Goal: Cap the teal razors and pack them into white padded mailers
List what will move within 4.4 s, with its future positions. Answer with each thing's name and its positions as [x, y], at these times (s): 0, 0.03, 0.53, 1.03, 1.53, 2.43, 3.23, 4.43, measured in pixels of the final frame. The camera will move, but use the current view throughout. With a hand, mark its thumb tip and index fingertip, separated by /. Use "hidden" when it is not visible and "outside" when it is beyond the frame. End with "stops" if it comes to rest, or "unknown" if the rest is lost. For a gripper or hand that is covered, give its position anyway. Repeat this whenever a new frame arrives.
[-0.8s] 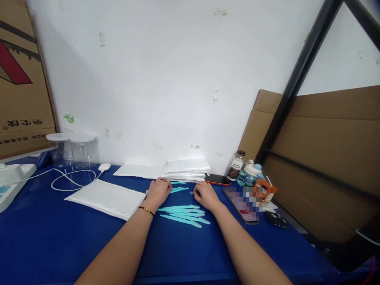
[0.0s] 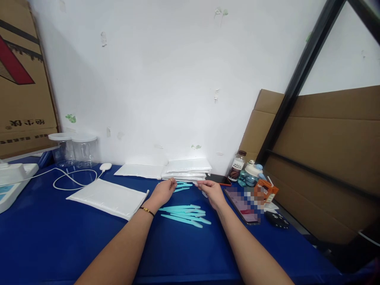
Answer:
teal razor: [182, 182] [182, 182] [182, 188] [183, 202] stops
teal razor: [180, 189] [180, 189] [179, 189] [178, 189] [181, 192] [186, 198] stops
teal razor: hidden hidden hidden [176, 182] [176, 182] [176, 182] [176, 182] [183, 190]
left hand: [174, 186]/[176, 189] [174, 186]/[176, 189] [178, 188]/[178, 191] [175, 191]/[174, 187] [173, 191]/[174, 193] [178, 193]/[177, 192] [177, 188]/[174, 184] [178, 189]/[178, 191]
right hand: [198, 185]/[198, 183] [198, 185]/[199, 183] [193, 190]/[193, 187] [204, 192]/[206, 192] [199, 195]/[199, 194] [201, 191]/[199, 190] [206, 195]/[203, 194] [197, 190]/[194, 189]

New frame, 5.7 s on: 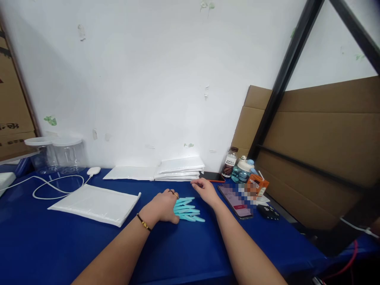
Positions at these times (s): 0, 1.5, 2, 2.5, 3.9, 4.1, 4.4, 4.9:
white padded mailer: [96, 204] [96, 204] [102, 208] [138, 202] hidden [153, 182] [148, 180] [143, 172]
bunch of teal razors: [186, 210] [194, 201] [211, 186] [203, 186] [160, 165] hidden hidden hidden
left hand: [177, 220]/[180, 201] [208, 223]/[197, 222] [97, 236]/[128, 193] [161, 208]/[163, 191] unknown
right hand: [193, 184]/[191, 183] [187, 204]/[182, 201] [209, 171]/[207, 172] [205, 170]/[202, 179] [151, 151]/[154, 151] [143, 157]/[148, 158] [157, 140]/[155, 146] [149, 152]/[150, 143]

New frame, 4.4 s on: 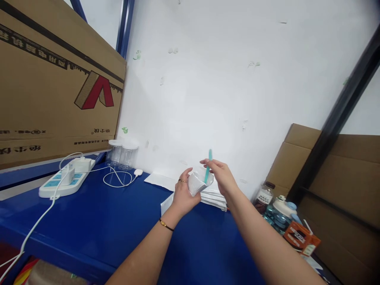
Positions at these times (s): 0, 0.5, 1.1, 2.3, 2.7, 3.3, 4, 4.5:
white padded mailer: [188, 192] [186, 183] [205, 191] [206, 184] [213, 184] stops
white padded mailer: [161, 181] [161, 181] [161, 181] [161, 181] [167, 183] [182, 186] [188, 179] [168, 181]
left hand: [198, 194]/[192, 170] [195, 187]/[180, 163] [202, 188]/[200, 179] [161, 186]/[162, 186] [159, 187]/[158, 188] [171, 174]/[181, 172] [196, 168]/[193, 162] [168, 171]/[171, 166]
right hand: [205, 160]/[201, 164] [199, 168]/[198, 160] [215, 164]/[211, 163] [214, 177]/[215, 174] [176, 191]/[175, 191] [196, 190]/[193, 190] [204, 200]/[202, 209] [214, 209]/[215, 219]

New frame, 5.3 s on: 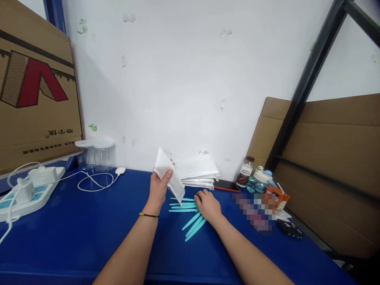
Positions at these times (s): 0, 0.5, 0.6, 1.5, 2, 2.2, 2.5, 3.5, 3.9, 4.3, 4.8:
white padded mailer: [169, 175] [162, 178] [164, 181] [168, 183] [167, 182] [152, 180] [149, 182] [132, 192] stops
stack of white mailers: [198, 176] [198, 176] [198, 176] [198, 176] [198, 176] [198, 176] [198, 176] [198, 176] [195, 175] [183, 173] [165, 171]
bunch of teal razors: [190, 215] [190, 216] [190, 216] [190, 216] [190, 216] [191, 211] [191, 211] [200, 217] [199, 216] [196, 217] [196, 217]
left hand: [171, 170]/[168, 161] [153, 168]/[157, 164] [152, 170]/[156, 166] [156, 174]/[161, 171] [157, 172]/[162, 169] [135, 173]/[136, 171] unknown
right hand: [196, 195]/[196, 198] [193, 196]/[191, 190] [191, 196]/[190, 190] [191, 197]/[185, 189] [192, 194]/[190, 197] [198, 195]/[199, 201] [199, 202]/[201, 208] [211, 193]/[210, 187] [214, 189]/[210, 184] unknown

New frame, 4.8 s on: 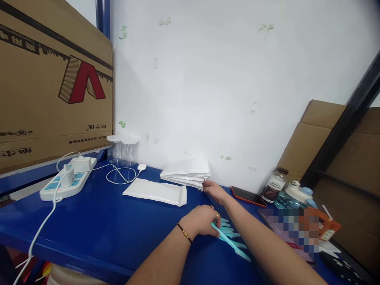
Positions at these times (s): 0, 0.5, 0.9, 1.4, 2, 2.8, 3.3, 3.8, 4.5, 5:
stack of white mailers: [186, 173] [179, 169] stops
teal razor: [230, 242] [229, 237] [220, 206] [212, 202] [214, 204] [214, 204] [214, 204] [214, 204] [214, 204] hidden
teal razor: hidden hidden hidden hidden [215, 214] [216, 209] [208, 205] hidden hidden hidden
teal razor: hidden hidden hidden hidden hidden hidden hidden [217, 219] [213, 211] [213, 211]
teal razor: hidden hidden hidden hidden hidden hidden hidden hidden [217, 223] [209, 206]
left hand: [220, 239]/[219, 229] [218, 229]/[218, 226] [212, 204]/[211, 206] [203, 200]/[204, 198] [208, 211]/[207, 212] [210, 210]/[209, 210] [206, 203]/[204, 202] [213, 218]/[213, 219] [216, 228]/[214, 223] [211, 210]/[210, 206]
right hand: [205, 193]/[197, 185] [208, 191]/[203, 184] [232, 209]/[228, 210] [234, 208]/[233, 209] [226, 217]/[228, 218] [228, 213]/[229, 216] [232, 209]/[230, 209] [223, 220]/[225, 220] [225, 229]/[226, 227] [232, 217]/[233, 214]

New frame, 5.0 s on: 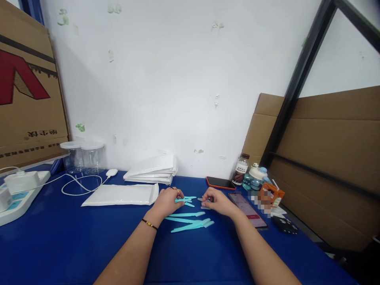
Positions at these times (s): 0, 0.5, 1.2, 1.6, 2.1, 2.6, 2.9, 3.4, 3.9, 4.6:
teal razor: hidden hidden [193, 215] [180, 198] hidden hidden hidden hidden hidden hidden
teal razor: hidden [183, 219] [183, 219] [183, 219] [190, 217] [180, 199] hidden hidden hidden hidden
teal razor: [192, 226] [192, 226] [192, 226] [192, 226] [192, 226] [192, 226] [195, 223] [182, 189] [183, 188] [189, 196]
left hand: [183, 204]/[183, 200] [179, 202]/[179, 204] [190, 214]/[189, 215] [177, 199]/[177, 200] [187, 216]/[186, 218] [180, 201]/[179, 201] [193, 226]/[190, 220] [178, 194]/[176, 196] [184, 191]/[182, 196] [186, 198]/[183, 204]
right hand: [203, 206]/[204, 203] [202, 206]/[205, 205] [202, 217]/[204, 214] [206, 204]/[209, 202] [198, 220]/[200, 216] [209, 203]/[209, 202] [205, 229]/[205, 222] [210, 204]/[210, 202] [203, 213]/[201, 212] [201, 194]/[199, 196]

